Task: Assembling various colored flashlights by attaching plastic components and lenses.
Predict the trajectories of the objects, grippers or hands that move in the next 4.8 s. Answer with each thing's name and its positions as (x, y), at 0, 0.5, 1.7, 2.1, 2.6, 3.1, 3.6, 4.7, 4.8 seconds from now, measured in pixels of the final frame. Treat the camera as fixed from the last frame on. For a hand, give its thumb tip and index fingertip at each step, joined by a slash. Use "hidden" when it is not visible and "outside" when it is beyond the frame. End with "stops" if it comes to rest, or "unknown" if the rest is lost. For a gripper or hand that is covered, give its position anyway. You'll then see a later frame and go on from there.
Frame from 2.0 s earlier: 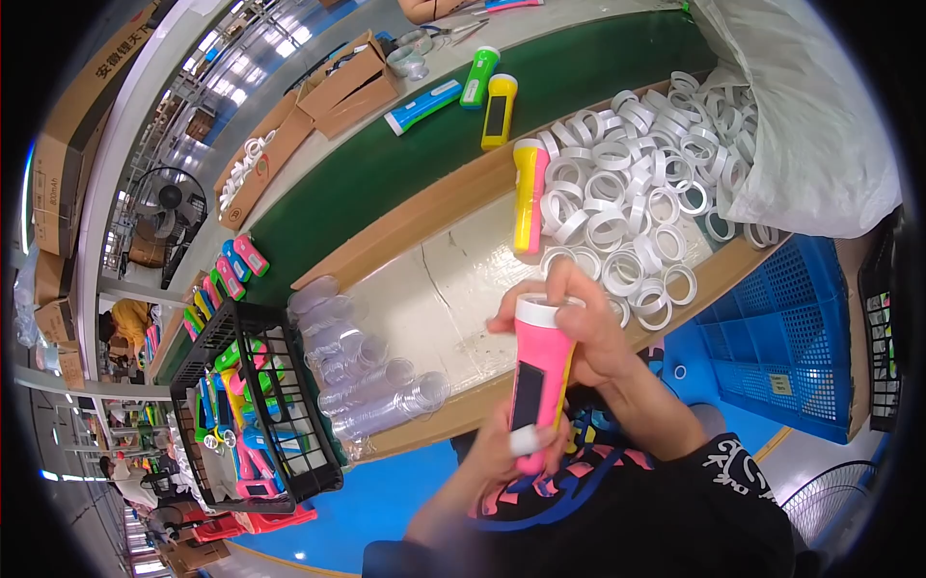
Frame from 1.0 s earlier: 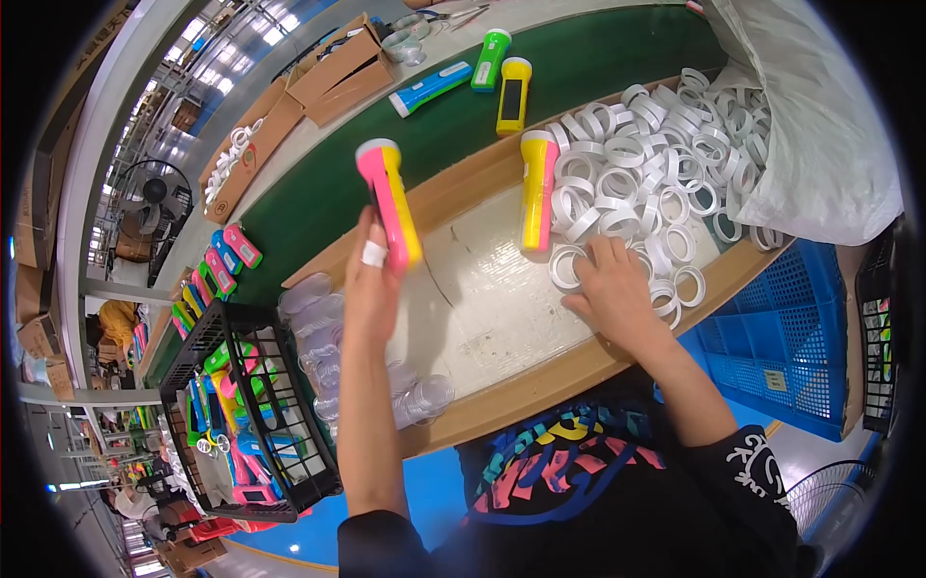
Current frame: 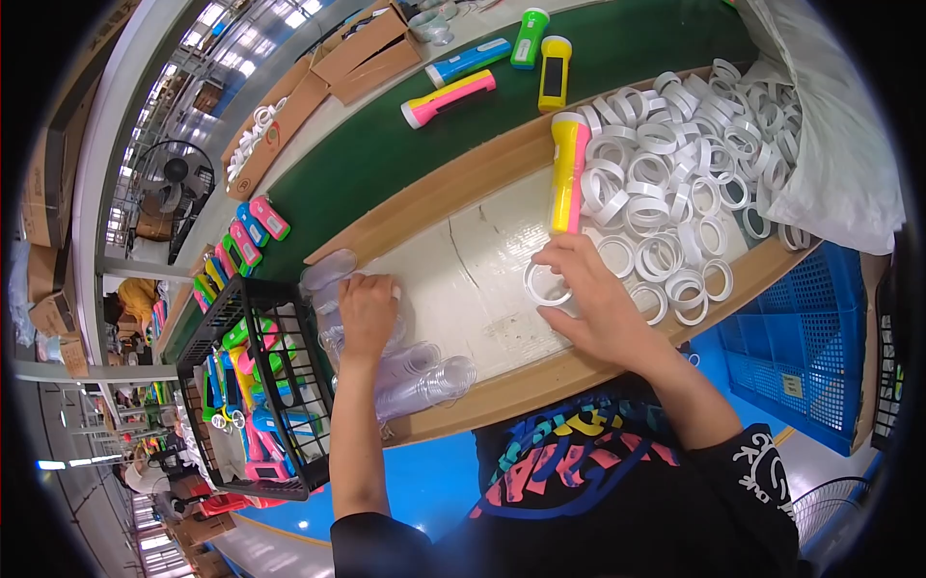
pink and yellow flashlight: (567, 173) (567, 173) (427, 174) (573, 78) stops
pink and green flashlight: (269, 218) (269, 218) (269, 218) (275, 206) (331, 169) (462, 333) (430, 325) (477, 437) (517, 361)
white plastic ring: (548, 282) (562, 273) (559, 268) (511, 249) (520, 235) (536, 230) (532, 269) hidden hidden
left hand: (390, 295)/(391, 288) (400, 282)/(404, 275) (403, 208)/(428, 186) (309, 209)/(290, 199) (309, 225)/(315, 204) (381, 413)/(417, 396) (375, 406)/(397, 380) (479, 448)/(492, 388) (478, 414)/(507, 357)
right hand: (551, 309)/(545, 262) (562, 304)/(563, 244) (558, 304)/(557, 235) (519, 283)/(504, 225) (519, 266)/(526, 203) (528, 268)/(548, 190) (545, 301)/(519, 249) (590, 372)/(549, 321) (577, 279)/(540, 275)

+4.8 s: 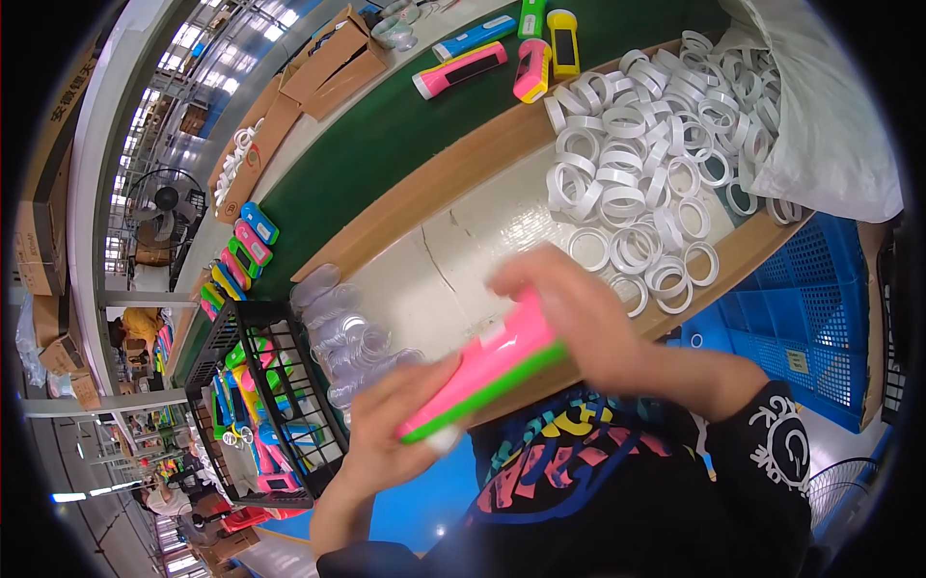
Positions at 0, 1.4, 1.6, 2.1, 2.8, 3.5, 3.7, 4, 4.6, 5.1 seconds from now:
pink and green flashlight: (485, 368) (520, 309) (521, 320) (499, 319) (512, 455) (512, 363) (515, 329) (509, 366) (524, 404) (519, 338)
white plastic ring: hidden (580, 269) (585, 277) (537, 264) (608, 442) (526, 278) (522, 267) (505, 279) (544, 303) (533, 270)
left hand: (457, 419)/(477, 364) (477, 351)/(495, 308) (493, 369)/(481, 317) (483, 361)/(474, 311) (483, 451)/(520, 400) (493, 397)/(543, 351) (537, 361)/(508, 319) (473, 368)/(547, 356) (535, 463)/(588, 409) (560, 391)/(560, 348)
right hand: (540, 283)/(505, 280) (560, 226)/(529, 246) (577, 239)/(531, 246) (535, 227)/(503, 256) (564, 407)/(545, 376) (557, 242)/(512, 236) (530, 241)/(508, 239) (528, 260)/(496, 257) (593, 285)/(547, 294) (561, 256)/(527, 247)

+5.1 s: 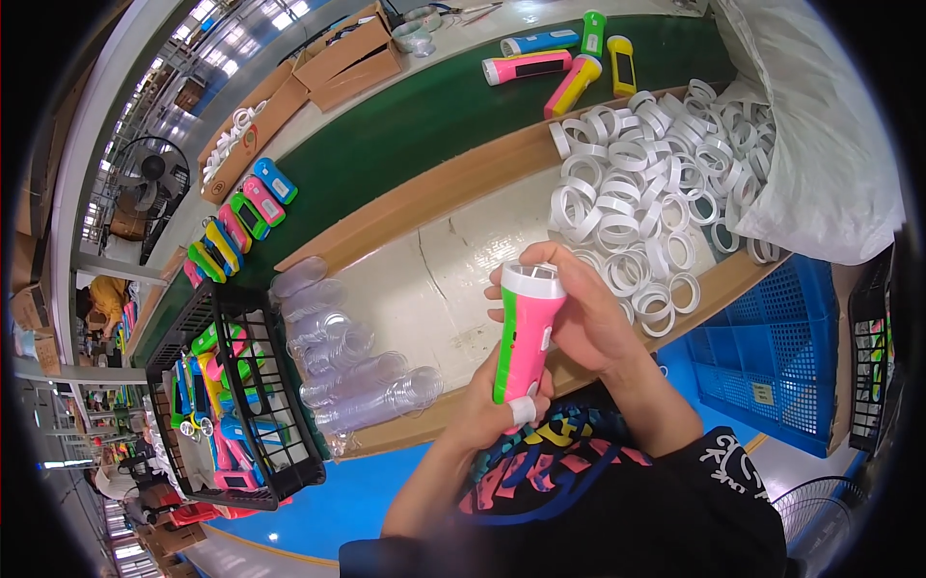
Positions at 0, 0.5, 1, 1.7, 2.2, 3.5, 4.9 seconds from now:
pink and green flashlight: (524, 340) (559, 378) (533, 337) (539, 362) (536, 356) (544, 351) (448, 151)
white plastic ring: (532, 279) (567, 308) (550, 284) (544, 296) (560, 304) (555, 281) hidden
left hand: (545, 400)/(544, 359) (566, 457)/(583, 401) (545, 384)/(525, 344) (560, 422)/(539, 369) (546, 413)/(532, 365) (566, 415)/(550, 373) (407, 226)/(393, 196)
right hand: (563, 267)/(525, 258) (594, 304)/(553, 293) (542, 278)/(544, 273) (534, 301)/(527, 269) (557, 303)/(557, 288) (558, 285)/(542, 258) (578, 236)/(572, 211)

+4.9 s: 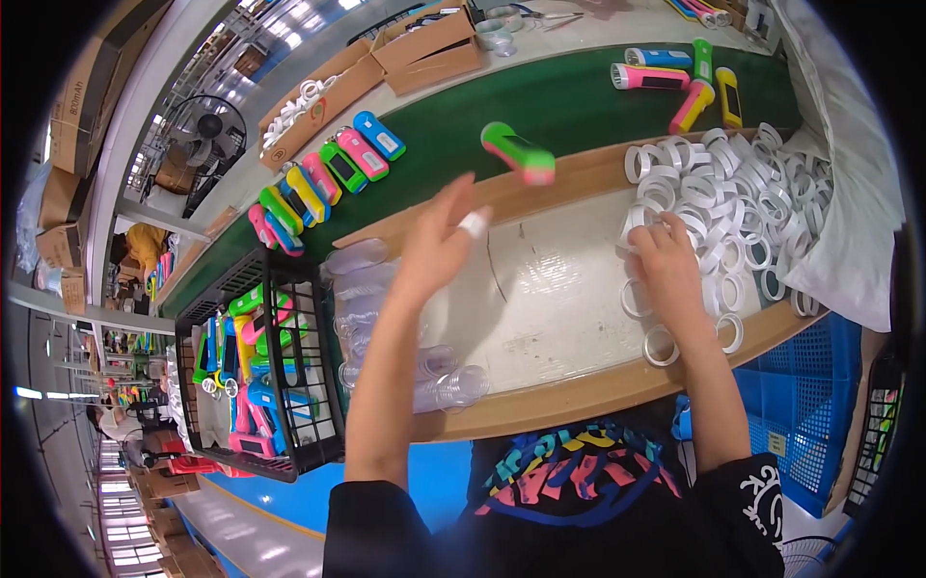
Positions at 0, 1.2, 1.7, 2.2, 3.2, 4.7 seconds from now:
pink and green flashlight: (518, 153) (596, 103) stops
blue and green flashlight: (379, 136) (379, 136) (384, 117) (410, 132) (496, 281) (525, 355)
white plastic ring: hidden (536, 265) (538, 258) (544, 255) (548, 262) (570, 288)
left hand: (477, 223)/(464, 191) (388, 279)/(395, 267) (427, 135)/(415, 123) (374, 157)/(379, 146) (404, 342)/(419, 299) (442, 412)/(469, 382)
right hand: (639, 260)/(638, 234) (556, 236)/(521, 243) (558, 230)/(547, 262) (566, 228)/(537, 252) (562, 221)/(527, 231) (575, 250)/(529, 270)

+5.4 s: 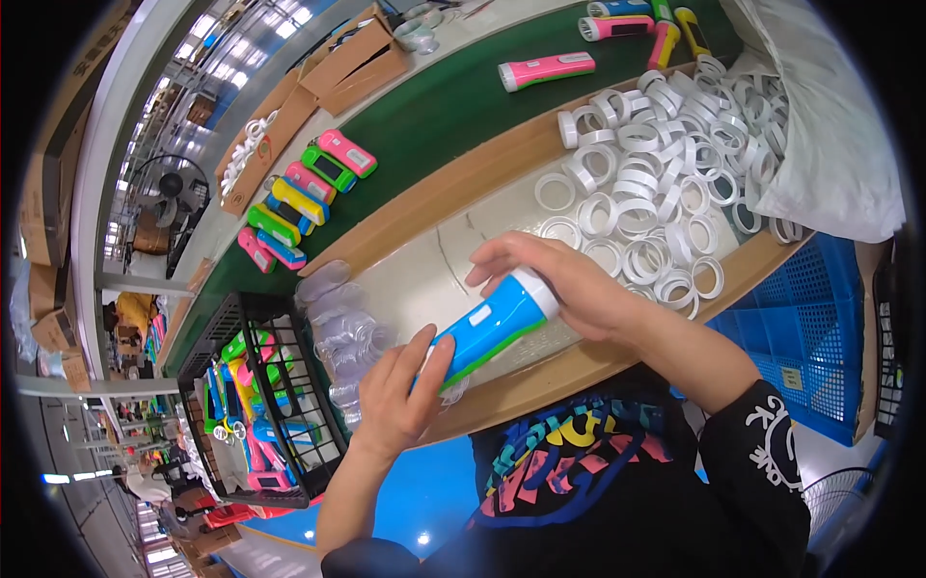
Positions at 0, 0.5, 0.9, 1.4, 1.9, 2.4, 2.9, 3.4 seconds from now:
blue and green flashlight: (485, 329) (465, 345) (515, 289) (477, 308) (540, 352) (535, 307) (514, 291) (431, 100)
white plastic ring: (537, 292) (544, 273) (549, 258) (512, 247) (535, 276) (546, 246) (520, 246) hidden
left hand: (431, 375)/(450, 334) (471, 463)/(500, 402) (451, 366)/(465, 307) (435, 337)/(442, 306) (502, 413)/(491, 336) (505, 356)/(496, 296) (508, 345)/(501, 308) (394, 219)/(387, 197)
right hand: (508, 243)/(482, 266) (554, 438)/(522, 414) (528, 235)/(510, 257) (511, 247)/(489, 256) (548, 268)/(517, 259) (539, 223)/(520, 245) (534, 221)/(508, 226) (571, 214)/(575, 207)

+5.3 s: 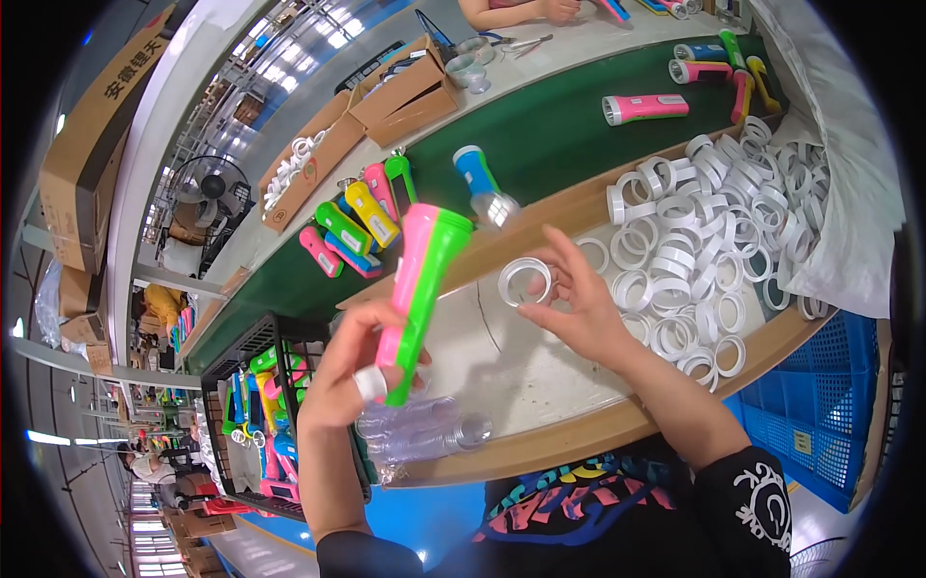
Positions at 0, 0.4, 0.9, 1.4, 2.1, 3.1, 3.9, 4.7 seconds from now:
pink and green flashlight: (417, 301) (434, 379) (456, 403) (519, 362) (542, 366) (564, 405) (576, 379) (549, 365)
white plastic ring: (525, 283) (521, 301) (543, 348) (562, 333) (585, 315) (596, 360) (592, 328) (567, 298)
left hand: (398, 370)/(401, 314) (382, 404)/(412, 349) (426, 449)/(443, 386) (466, 408)/(513, 376) (507, 414)/(530, 365) (566, 437)/(556, 397) (589, 440)/(575, 390) (543, 407)/(563, 374)
right hand: (522, 314)/(541, 233) (523, 330)/(521, 273) (539, 390)/(520, 314) (550, 297)/(524, 307) (576, 283)/(548, 312) (586, 363)/(591, 349) (584, 321)/(581, 301) (608, 285)/(586, 284)

